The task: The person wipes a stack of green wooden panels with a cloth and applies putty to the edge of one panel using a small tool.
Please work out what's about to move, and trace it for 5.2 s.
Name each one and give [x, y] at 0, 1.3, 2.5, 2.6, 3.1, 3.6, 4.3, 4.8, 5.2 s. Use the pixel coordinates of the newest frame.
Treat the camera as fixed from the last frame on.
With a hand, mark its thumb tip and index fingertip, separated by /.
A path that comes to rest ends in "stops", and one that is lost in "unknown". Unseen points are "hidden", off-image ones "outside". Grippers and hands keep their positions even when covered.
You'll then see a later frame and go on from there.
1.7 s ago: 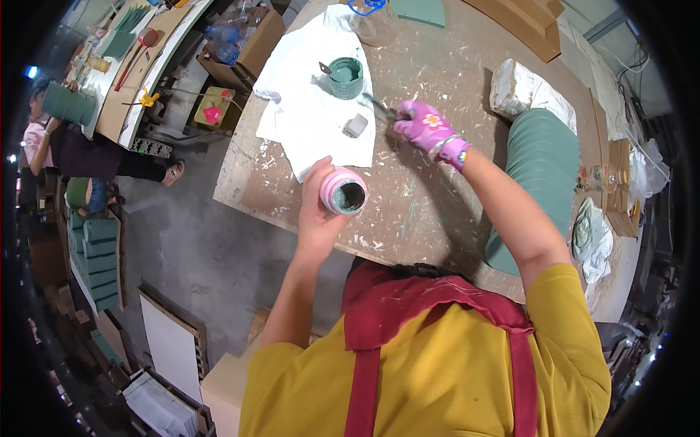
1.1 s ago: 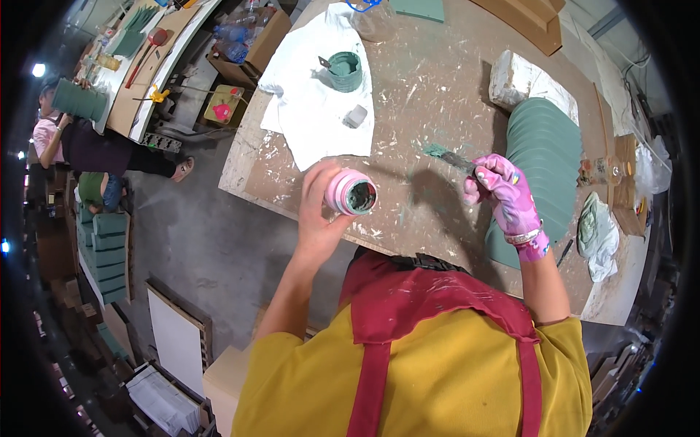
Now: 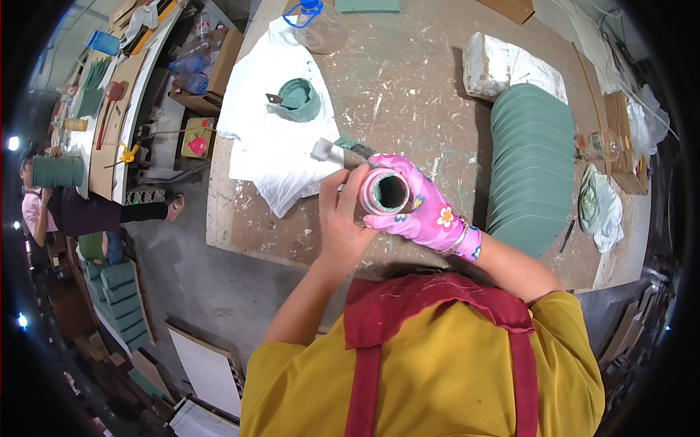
small pink putty jar: [384, 191] [347, 104] [340, 105] [348, 107] [361, 130] [375, 144] [365, 152] [366, 147] [383, 148]
flat putty-coated metal blade: [278, 101] [284, 88] [328, 92] [336, 95] [361, 123] [377, 137] [362, 147] [277, 101] [277, 92]
left hand: [387, 211]/[360, 166] [264, 77]/[263, 88] [311, 93]/[301, 93] [321, 101]/[310, 98] [351, 140]/[340, 140] [370, 149]/[355, 151] [341, 138]/[327, 148] [250, 91]/[250, 104] [287, 107]/[257, 77]
right hand: [371, 226]/[374, 162] [350, 123]/[350, 88] [331, 135]/[338, 78] [335, 137]/[341, 79] [346, 161]/[351, 97] [353, 175]/[356, 112] [355, 184]/[359, 128] [357, 177]/[364, 124] [370, 181]/[377, 119]

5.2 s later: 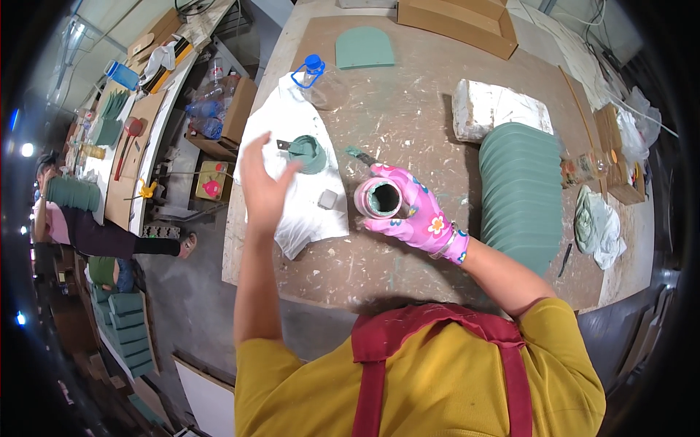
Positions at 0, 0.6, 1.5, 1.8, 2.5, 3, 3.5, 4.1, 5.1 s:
small pink putty jar: [378, 198] [393, 251] [416, 258] [414, 254] [417, 263] [416, 264] [418, 270] [418, 269] [436, 273]
narrow metal putty knife: [361, 156] [361, 156] [432, 256] hidden hidden hidden hidden [446, 267] hidden
left hand: [295, 162]/[269, 135] [400, 273]/[392, 234] [418, 276]/[419, 244] [421, 270]/[420, 238] [423, 277]/[419, 245] [421, 277]/[420, 248] [430, 283]/[428, 256] [426, 283]/[419, 256] [440, 288]/[439, 256]
right hand: [369, 227]/[373, 172] [415, 270]/[409, 218] [452, 271]/[446, 263] [436, 270]/[439, 265] [444, 274]/[444, 265] [443, 276]/[444, 271] [444, 282]/[445, 276] [459, 279]/[463, 269] [458, 279]/[463, 273]

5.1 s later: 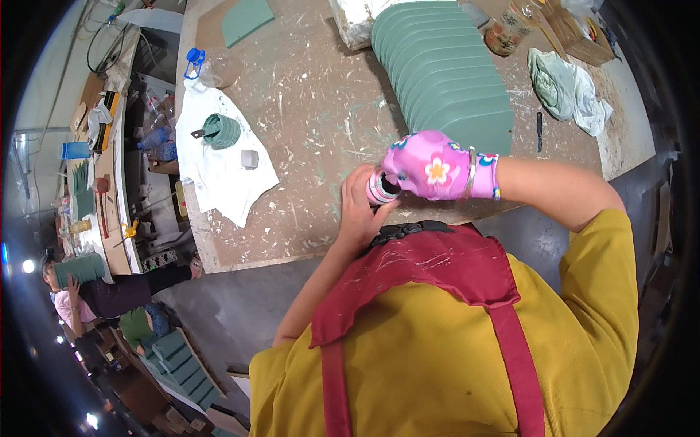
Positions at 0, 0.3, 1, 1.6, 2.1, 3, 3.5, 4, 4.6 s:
small pink putty jar: [382, 188] [380, 188] [375, 197] [365, 193] [369, 190] [375, 186] [377, 186] [381, 188] [370, 189]
narrow metal putty knife: hidden hidden hidden hidden [381, 176] [387, 174] [393, 180] [398, 185] [392, 179]
left hand: [395, 203]/[374, 168] [390, 205]/[367, 170] [393, 214]/[370, 175] [389, 212]/[365, 172] [382, 211]/[358, 174] [386, 204]/[363, 168] [383, 198]/[366, 169] [384, 198]/[367, 175] [383, 199]/[360, 173]
right hand: [399, 185]/[403, 177] [404, 188]/[403, 179] [401, 204]/[392, 194] [394, 205]/[390, 196] [404, 173]/[400, 161] [419, 176]/[412, 167] [412, 189]/[413, 180] [421, 196]/[419, 188] [404, 190]/[406, 182]

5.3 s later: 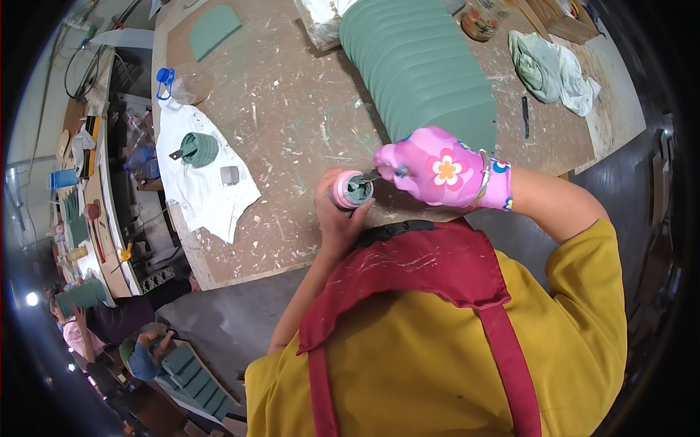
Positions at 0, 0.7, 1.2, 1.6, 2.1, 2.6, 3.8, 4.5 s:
small pink putty jar: [352, 189] [360, 188] [364, 184] [364, 190] [353, 184] [370, 185] [368, 185] [383, 191]
narrow metal putty knife: [365, 178] [369, 184] [380, 182] [383, 172] [387, 160] [384, 182] [394, 170] [411, 185]
left hand: [367, 201]/[335, 176] [369, 198]/[344, 170] [374, 197]/[347, 168] [375, 205]/[354, 173] [366, 197]/[339, 169] [375, 199]/[348, 169] [378, 200]/[353, 169] [393, 205]/[367, 175]
right hand: [396, 181]/[393, 172] [389, 185]/[382, 180] [410, 186]/[410, 178] [398, 195]/[401, 188] [419, 145]/[420, 155] [412, 189]/[398, 184] [425, 168]/[421, 167] [436, 187]/[441, 186]

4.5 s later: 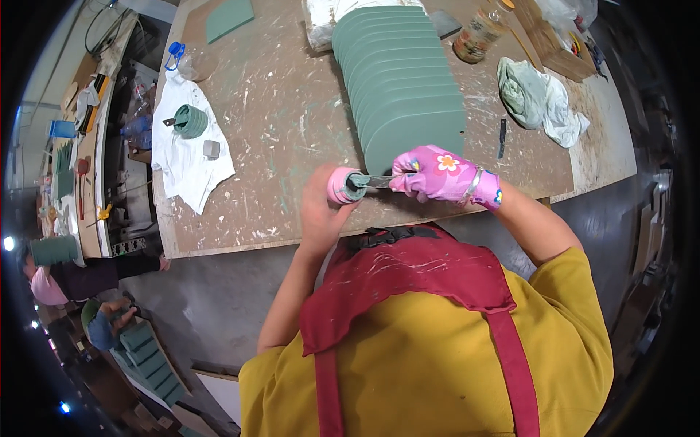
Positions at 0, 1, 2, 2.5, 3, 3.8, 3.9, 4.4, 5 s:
small pink putty jar: [347, 186] [407, 182] [409, 179] [410, 178] [412, 176] [421, 172] [421, 171] [426, 169] hidden
narrow metal putty knife: [372, 181] [473, 113] [458, 102] [458, 107] [448, 99] [405, 107] [400, 98] [388, 107] [364, 119]
left hand: [356, 202]/[333, 167] [422, 202]/[403, 161] [423, 197]/[402, 156] [425, 196]/[403, 157] [427, 196]/[405, 157] [430, 192]/[409, 152] [432, 192]/[410, 151] [438, 191]/[412, 150] unknown
right hand: [395, 186]/[402, 188] [496, 109]/[497, 115] [475, 91]/[483, 96] [475, 93]/[480, 96] [461, 89]/[466, 92] [416, 88]/[418, 90] [408, 84]/[411, 85] [388, 87]/[395, 85] [363, 98]/[365, 96]

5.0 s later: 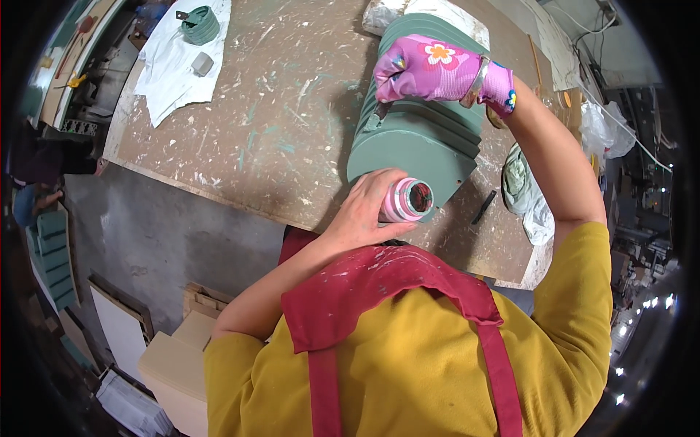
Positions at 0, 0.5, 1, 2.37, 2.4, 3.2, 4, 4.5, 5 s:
narrow metal putty knife: [376, 117] [378, 129] [379, 150] [417, 148] [420, 149] [384, 119] [425, 120] [424, 122] [416, 120]
right hand: [389, 97]/[391, 96] [387, 113]/[392, 108] [405, 151]/[407, 150] [436, 168]/[437, 164] [441, 167]/[441, 164] [417, 115]/[413, 109] [448, 115]/[450, 123] [450, 117]/[449, 124] [448, 114]/[443, 117]

